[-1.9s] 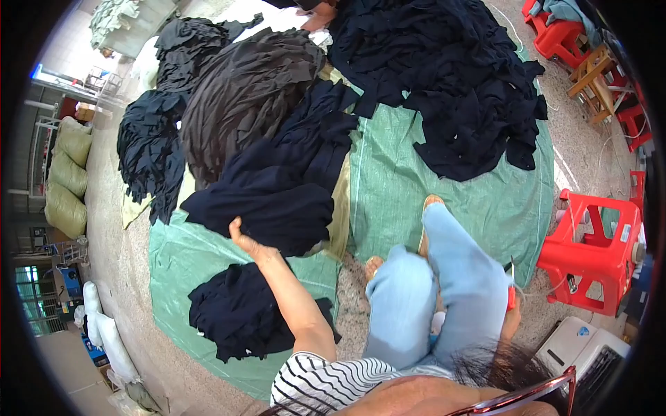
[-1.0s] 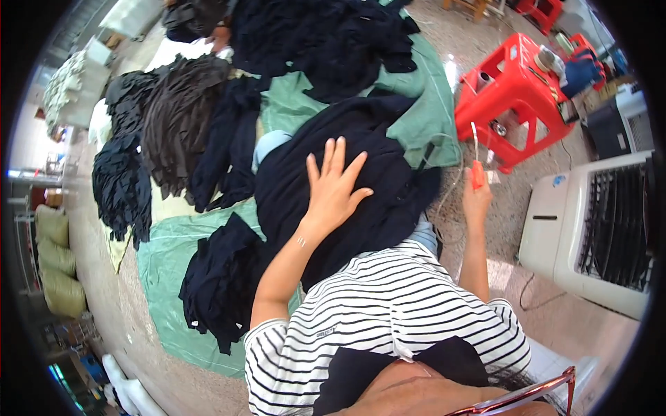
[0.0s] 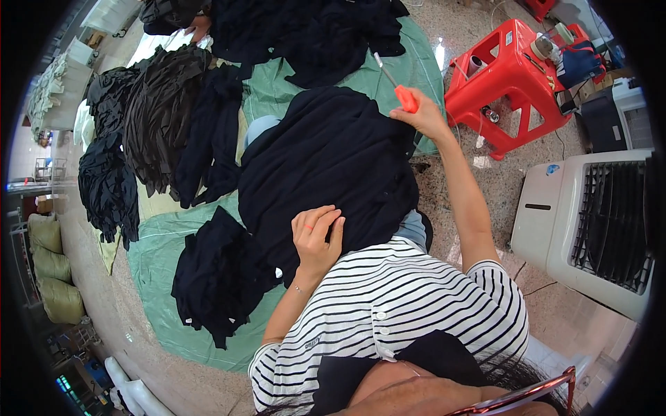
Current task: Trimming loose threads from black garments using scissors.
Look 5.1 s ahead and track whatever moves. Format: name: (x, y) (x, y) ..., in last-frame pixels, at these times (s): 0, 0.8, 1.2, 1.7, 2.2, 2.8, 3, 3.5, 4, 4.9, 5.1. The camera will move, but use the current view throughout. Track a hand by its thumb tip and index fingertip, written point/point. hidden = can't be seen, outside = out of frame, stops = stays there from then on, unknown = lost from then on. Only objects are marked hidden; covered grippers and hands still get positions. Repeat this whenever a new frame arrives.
orange-handled thread trimmer: (403, 95) (549, 79) (623, 106) (389, 95) (369, 180) (353, 181) (374, 169) (370, 167) (383, 184) (377, 191) (397, 188)
dark navy buttoned garment: (328, 177) (365, 181) (335, 253) (321, 187) (320, 190) (317, 189) (314, 185) (318, 187) stops
left hand: (341, 218)/(338, 213) (346, 212)/(316, 182) (234, 321)/(226, 284) (267, 155)/(267, 150) (303, 161)/(302, 153) (289, 155)/(293, 151) (308, 141)/(309, 132) (312, 135)/(313, 130) (312, 169)/(307, 159) (319, 150)/(316, 147) (325, 153)/(323, 153)
right hand: (391, 114)/(401, 90) (513, 67)/(537, 41) (584, 72)/(600, 51) (388, 111)/(390, 75) (374, 201)/(378, 171) (357, 197)/(378, 186) (376, 185)/(391, 176) (372, 181)/(393, 175) (380, 199)/(395, 188) (378, 204)/(391, 193) (394, 201)/(409, 192)

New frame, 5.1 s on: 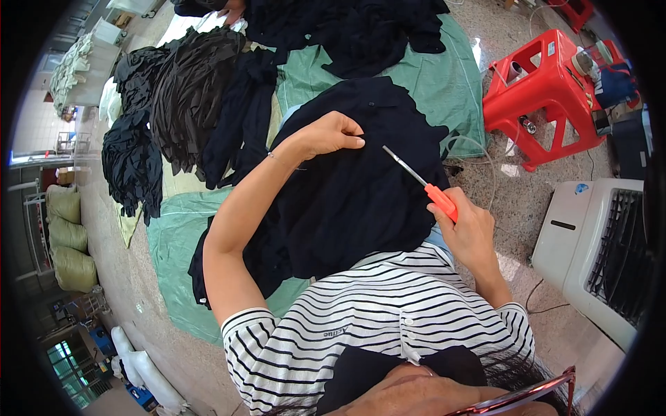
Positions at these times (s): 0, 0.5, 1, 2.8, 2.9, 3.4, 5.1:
orange-handled thread trimmer: (434, 193) (487, 165) (505, 165) (473, 148) (480, 167) (462, 156) hidden
dark navy buttoned garment: (352, 185) (358, 177) (379, 175) (238, 260) stops
dark navy buttoned garment: hidden hidden hidden (352, 187) (361, 181) (361, 175) (193, 138)
left hand: (363, 148)/(360, 147) (363, 93)/(350, 72) (402, 107)/(402, 106) (299, 171)/(298, 168) (388, 172)/(381, 156) (343, 269)/(329, 247) (61, 216)/(40, 198)
right hand: (430, 206)/(446, 199) (478, 171)/(486, 170) (497, 170)/(503, 170) (468, 154)/(478, 153) (472, 174)/(482, 175) (452, 157)/(457, 156) unknown

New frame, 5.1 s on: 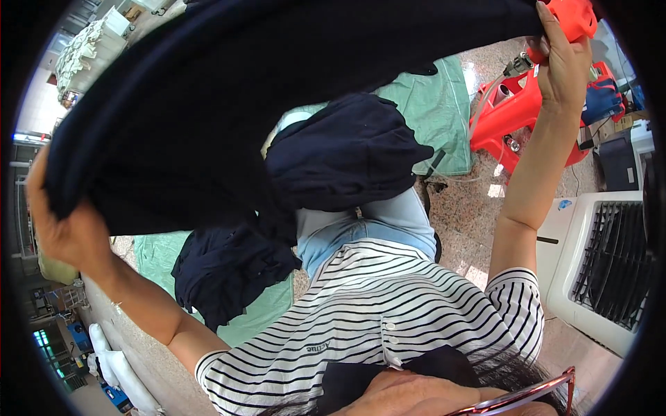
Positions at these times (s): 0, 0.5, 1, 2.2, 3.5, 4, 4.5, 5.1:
orange-handled thread trimmer: (570, 19) (505, 81) (462, 119) (423, 203) (444, 201) (422, 232) (444, 216) (478, 188)
dark navy buttoned garment: (239, 88) (320, 152) (339, 168) (335, 162) (341, 149) (345, 170) (355, 155) (306, 150)

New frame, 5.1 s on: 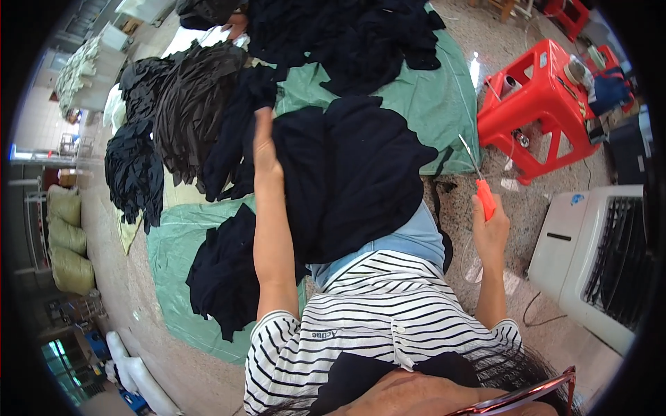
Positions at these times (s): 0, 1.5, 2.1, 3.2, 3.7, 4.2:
orange-handled thread trimmer: (484, 191) (459, 161) (420, 113) (446, 210) (432, 213) (429, 219)
dark navy buttoned garment: (297, 172) (238, 238) stops
dark navy buttoned garment: (364, 172) (353, 180) (355, 188) (348, 191) stops
left hand: (264, 105)/(282, 98) (362, 231)/(358, 225) (300, 173)/(288, 158) (386, 159)/(381, 156) (381, 150)/(372, 154) (388, 154)/(383, 158)
right hand: (477, 197)/(483, 199) (447, 168)/(458, 161) (407, 120)/(413, 114) (435, 223)/(452, 201) (425, 225)/(443, 222) (423, 230)/(441, 228)

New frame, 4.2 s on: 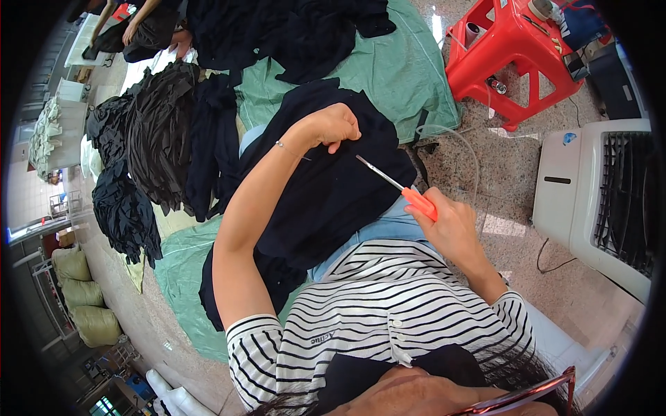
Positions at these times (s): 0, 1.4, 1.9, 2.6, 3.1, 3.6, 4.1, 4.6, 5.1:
orange-handled thread trimmer: (412, 197) (412, 186) (412, 189) (414, 162) (408, 163) (426, 143) (479, 139) (453, 114) (417, 109)
dark navy buttoned garment: (323, 182) (312, 177) (313, 177) (317, 178) (317, 176) (327, 178) (321, 173) (228, 292) (227, 294)
left hand: (357, 135)/(353, 141) (353, 156)/(352, 148) (346, 155)/(348, 150) (350, 127)/(350, 119) (349, 130)/(344, 124) (373, 113)/(370, 106) (296, 159)/(290, 136) (160, 337)/(158, 329) (156, 338)/(146, 337)
right hand: (408, 210)/(427, 204) (410, 201)/(426, 192) (411, 202)/(430, 195) (412, 177)/(431, 172) (406, 175)/(428, 173) (422, 155)/(441, 156) (469, 144)/(478, 147) (442, 125)/(448, 111) (410, 119)/(416, 109)

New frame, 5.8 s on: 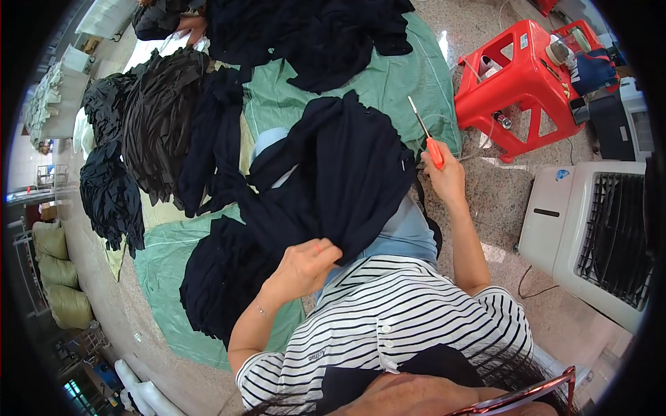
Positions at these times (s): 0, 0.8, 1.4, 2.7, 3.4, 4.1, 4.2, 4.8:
orange-handled thread trimmer: (433, 148) (367, 105) (409, 67) (418, 247) (415, 247) (420, 251) (417, 253) (429, 230)
dark navy buttoned garment: (328, 187) (338, 182) (333, 174) (309, 184) (309, 182) stops
left hand: (333, 264)/(336, 257) (310, 172)/(306, 169) (283, 170)/(277, 159) (361, 212)/(360, 200) (356, 211)/(356, 204) (359, 209)/(359, 201) (360, 209)/(361, 201) (366, 184)/(367, 172)
right hand: (421, 155)/(428, 145) (356, 109)/(363, 113) (394, 79)/(400, 68) (418, 257)/(426, 240) (414, 258)/(427, 248) (418, 261)/(432, 254) (416, 263)/(431, 256) (425, 239)/(437, 232)

